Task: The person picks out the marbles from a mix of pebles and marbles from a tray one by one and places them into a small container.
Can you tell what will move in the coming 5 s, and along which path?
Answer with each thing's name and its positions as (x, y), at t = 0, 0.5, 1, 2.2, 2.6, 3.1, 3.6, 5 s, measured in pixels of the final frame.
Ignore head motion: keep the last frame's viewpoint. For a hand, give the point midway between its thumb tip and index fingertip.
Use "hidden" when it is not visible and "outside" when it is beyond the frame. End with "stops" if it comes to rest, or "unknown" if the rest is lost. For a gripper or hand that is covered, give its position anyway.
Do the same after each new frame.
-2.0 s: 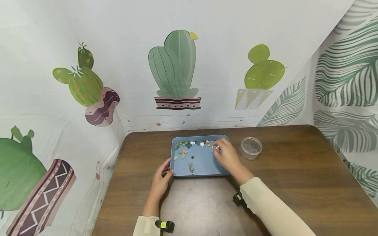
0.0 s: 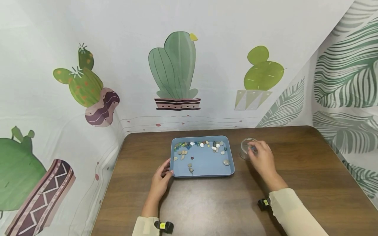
right hand: (251, 147) (251, 148) (252, 147) (232, 148) (224, 149) (214, 150) (207, 149) (199, 145)

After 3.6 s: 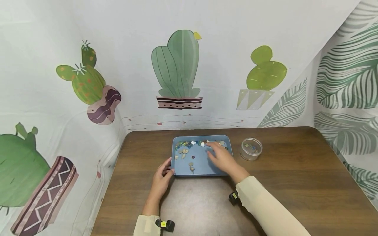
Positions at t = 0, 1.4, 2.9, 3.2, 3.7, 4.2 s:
right hand: (208, 148) (200, 145) stops

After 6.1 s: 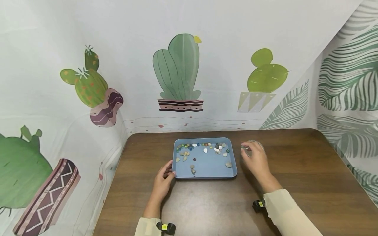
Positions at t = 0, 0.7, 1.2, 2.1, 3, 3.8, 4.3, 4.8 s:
right hand: (245, 148) (253, 148) (254, 148) (245, 149) (229, 151) (218, 152) (210, 152) (207, 150)

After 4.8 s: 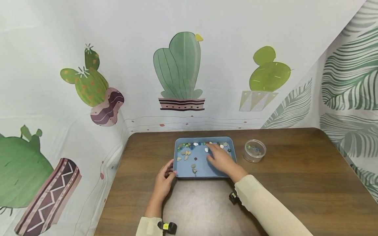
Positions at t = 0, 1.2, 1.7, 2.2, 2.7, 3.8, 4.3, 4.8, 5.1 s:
yellow-green glass marble: hidden hidden (205, 144) (204, 145) (205, 146) (215, 145) (226, 146) (241, 146) (248, 146)
right hand: (208, 150) (205, 147) (204, 147) (204, 149) (204, 148) (216, 146) (227, 145) (242, 146) (249, 147)

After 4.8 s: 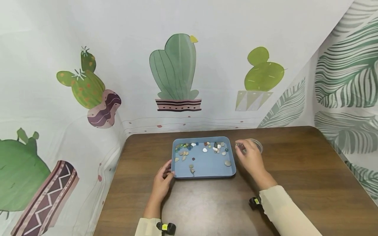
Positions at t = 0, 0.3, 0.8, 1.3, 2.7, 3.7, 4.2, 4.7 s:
yellow-green glass marble: (237, 145) (244, 145) (250, 146) hidden hidden hidden hidden hidden
right hand: (238, 145) (246, 146) (254, 147) (254, 145) (232, 148) (211, 149) (204, 147) (200, 147)

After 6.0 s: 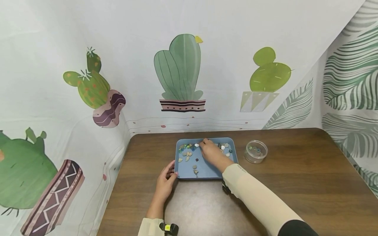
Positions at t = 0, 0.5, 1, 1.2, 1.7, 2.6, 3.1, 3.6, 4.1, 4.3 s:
dark blue glass marble: (201, 145) (201, 145) (200, 146) (201, 146) (202, 148) (213, 149) (223, 148) (237, 149) (249, 148) (251, 149)
right hand: (202, 148) (203, 148) (201, 148) (202, 148) (203, 150) (214, 150) (226, 150) (237, 149) (250, 149) (253, 149)

